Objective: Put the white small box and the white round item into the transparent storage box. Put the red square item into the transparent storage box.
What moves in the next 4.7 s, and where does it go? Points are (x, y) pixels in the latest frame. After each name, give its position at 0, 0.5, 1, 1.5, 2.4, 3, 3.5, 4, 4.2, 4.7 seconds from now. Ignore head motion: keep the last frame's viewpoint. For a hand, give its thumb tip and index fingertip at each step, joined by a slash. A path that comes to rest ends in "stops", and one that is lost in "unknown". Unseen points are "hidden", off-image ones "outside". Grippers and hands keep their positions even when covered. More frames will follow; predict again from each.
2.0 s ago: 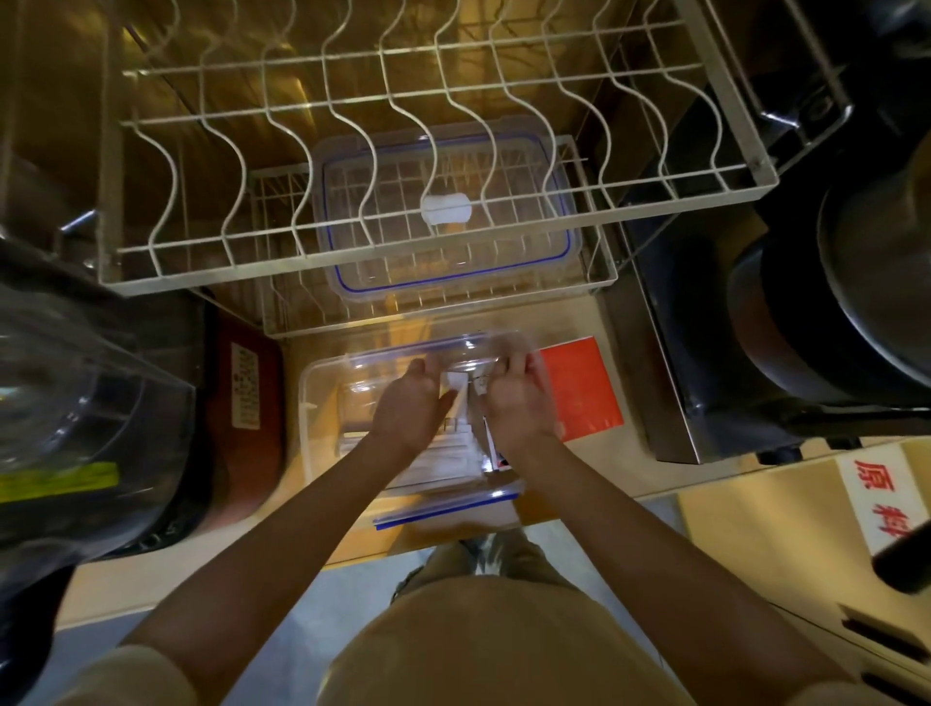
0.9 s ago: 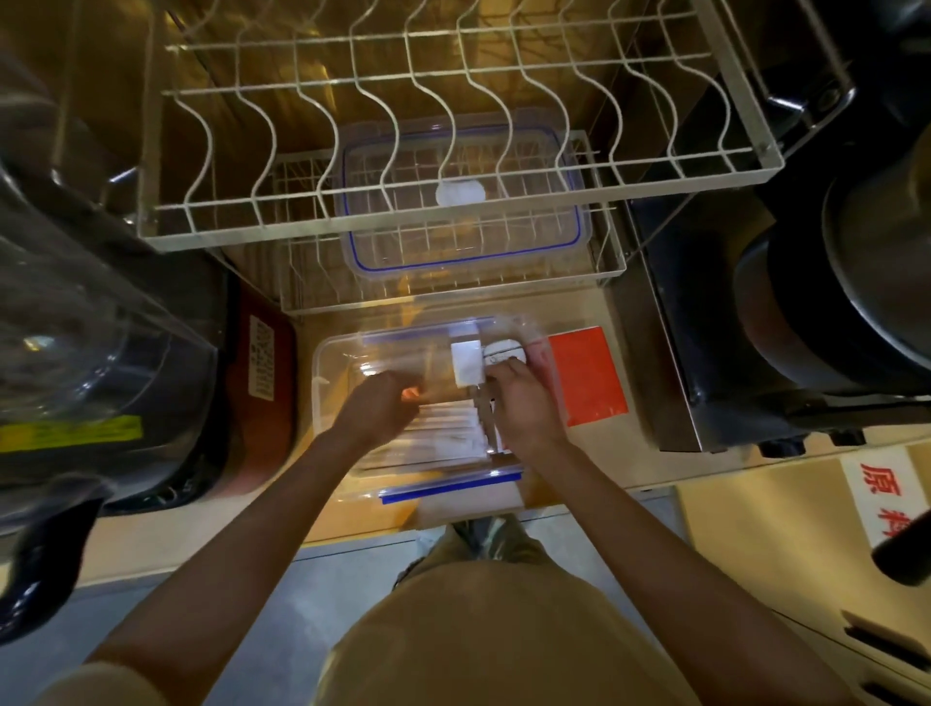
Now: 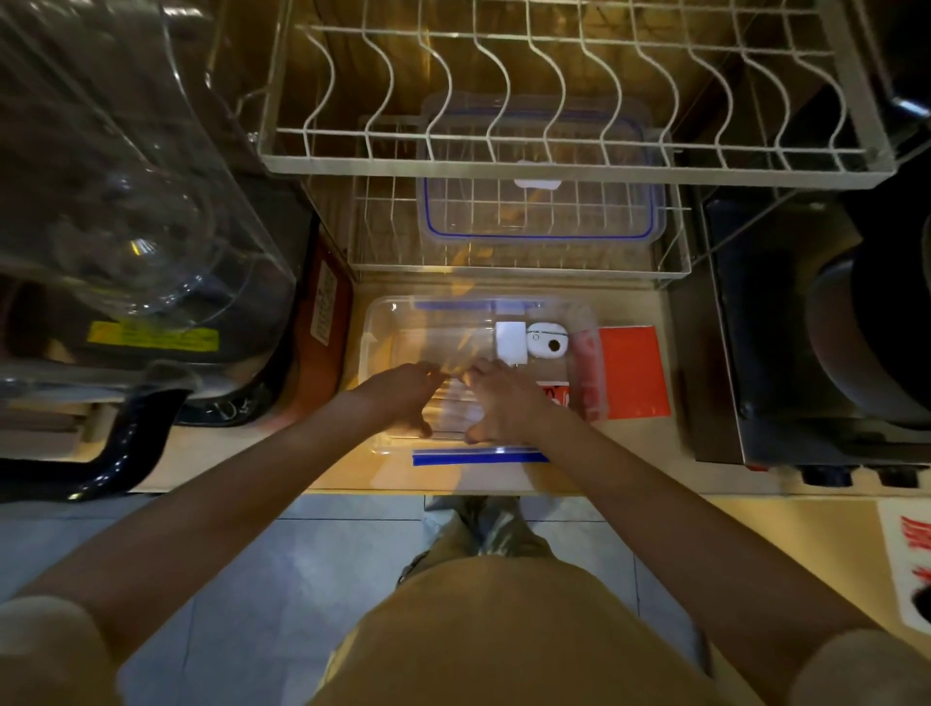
red square packet: (626, 373) (626, 373) (626, 373) (626, 373) (625, 365) (620, 307) (463, 334) (428, 347) (429, 349) (434, 355)
left hand: (431, 431)/(452, 367) (420, 425)/(442, 388) (428, 418)/(434, 400) (438, 412)/(442, 386) (528, 464)/(527, 431) (523, 449)/(528, 446) (427, 386)/(430, 375) (390, 409)/(408, 357) (408, 384)/(420, 328) (419, 379)/(422, 334)
right hand: (462, 436)/(460, 376) (482, 418)/(465, 385) (494, 402)/(473, 388) (503, 388)/(486, 379) (592, 413)/(655, 337) (624, 335)/(643, 296) (470, 398)/(467, 282) (477, 384)/(432, 324) (468, 399)/(430, 326) (452, 390)/(430, 324)

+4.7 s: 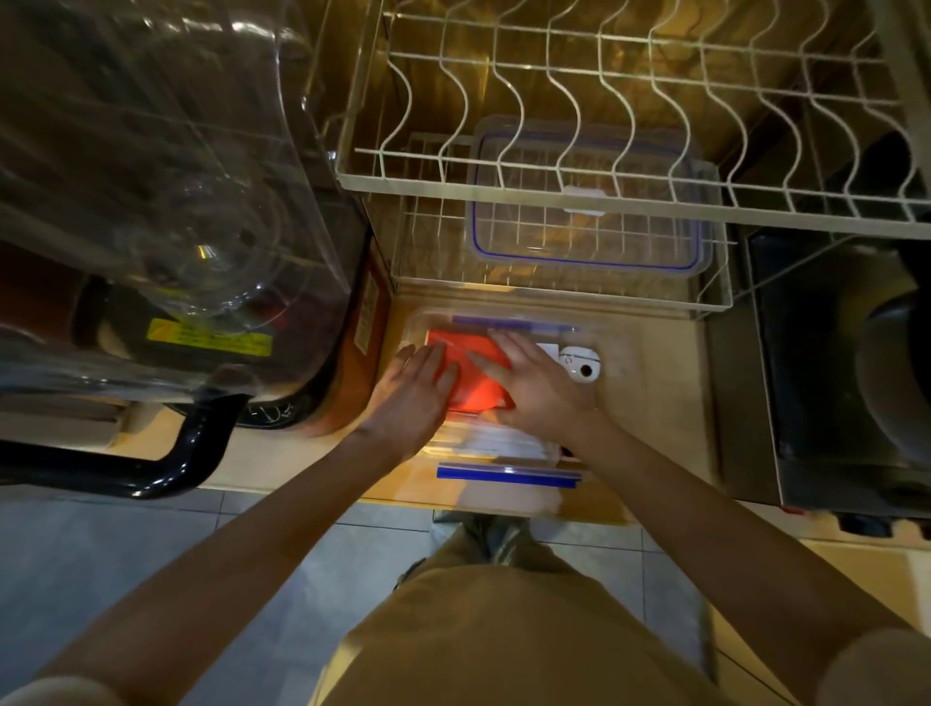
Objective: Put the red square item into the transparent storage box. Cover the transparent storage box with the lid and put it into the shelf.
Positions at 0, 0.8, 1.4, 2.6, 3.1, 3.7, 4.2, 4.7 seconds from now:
transparent lid with blue seal: (586, 199) (586, 199) (586, 199) (584, 223) (589, 265) (541, 385) (525, 372) (514, 386)
left hand: (454, 395)/(459, 349) (458, 397)/(456, 356) (452, 404)/(457, 366) (500, 295)/(509, 229) (485, 311)/(505, 286) (451, 340)/(446, 335) (419, 384)/(401, 393) (417, 404)/(387, 426)
right hand: (484, 407)/(467, 340) (531, 433)/(516, 425) (522, 430)/(513, 429) (681, 286)/(673, 279) (784, 247)/(729, 255) (693, 319)/(670, 346) (645, 346)/(639, 359) (626, 356)/(612, 355)

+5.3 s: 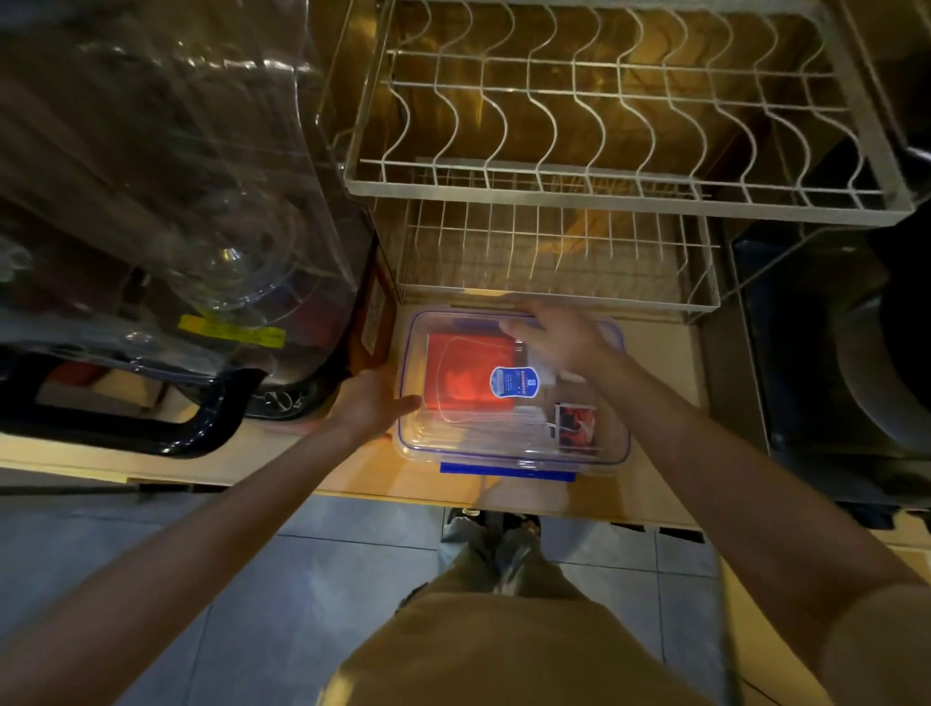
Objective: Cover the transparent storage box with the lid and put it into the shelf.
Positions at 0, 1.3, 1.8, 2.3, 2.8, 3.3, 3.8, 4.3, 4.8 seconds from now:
transparent lid with blue seal: (512, 386) (519, 386) (522, 379) (528, 380) (528, 383) (527, 383) (544, 390) (629, 351) (796, 94)
transparent storage box with blue latches: (511, 396) (511, 396) (521, 389) (525, 388) (526, 389) (526, 389) (540, 402) (609, 385) (742, 217)
left hand: (422, 395)/(400, 375) (428, 392)/(405, 362) (426, 391)/(418, 335) (465, 414)/(432, 340) (464, 410)/(428, 338) (466, 415)/(426, 343) (477, 418)/(433, 364) (534, 462)/(473, 362) (568, 184)/(433, 96)
right hand: (497, 324)/(510, 313) (500, 323)/(521, 300) (521, 421)/(523, 391) (535, 477)/(533, 404) (521, 461)/(526, 412) (569, 390)/(580, 364) (611, 386)/(630, 389) (757, 347)/(749, 343) outside

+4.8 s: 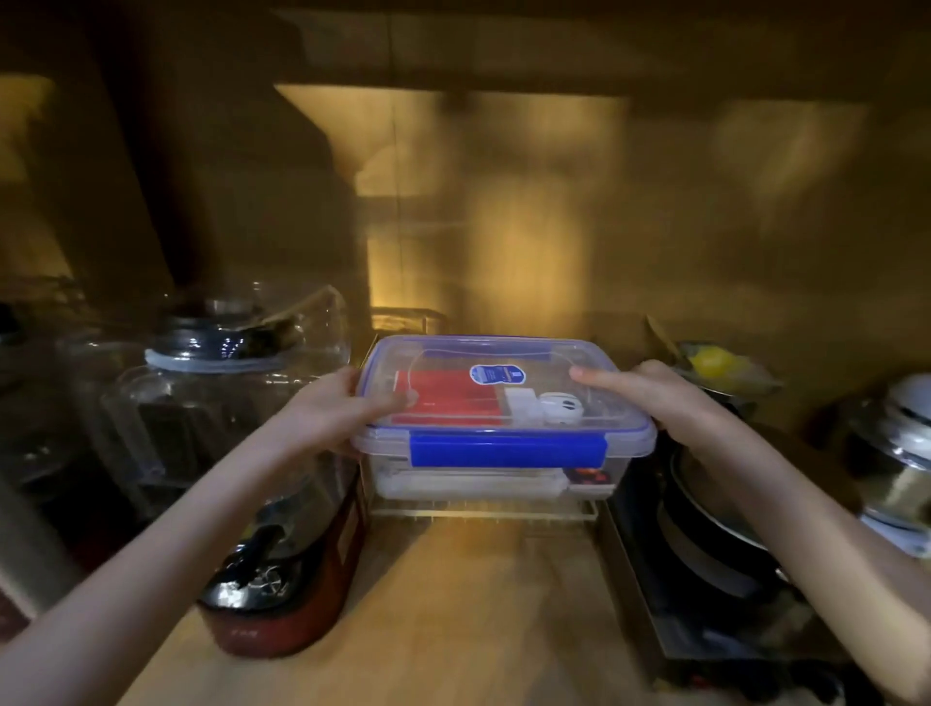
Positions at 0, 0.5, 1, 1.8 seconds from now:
transparent lid with blue seal: (499, 383) (473, 341) (456, 345) (452, 326)
transparent storage box with blue latches: (499, 418) (472, 369) (456, 372) (452, 351)
left hand: (418, 396)/(393, 384) (402, 343)/(377, 327) (428, 354)/(396, 337) (420, 342)/(421, 345)
right hand: (571, 371)/(587, 397) (542, 340)/(558, 349) (520, 350)/(525, 353) (528, 311)/(524, 336)

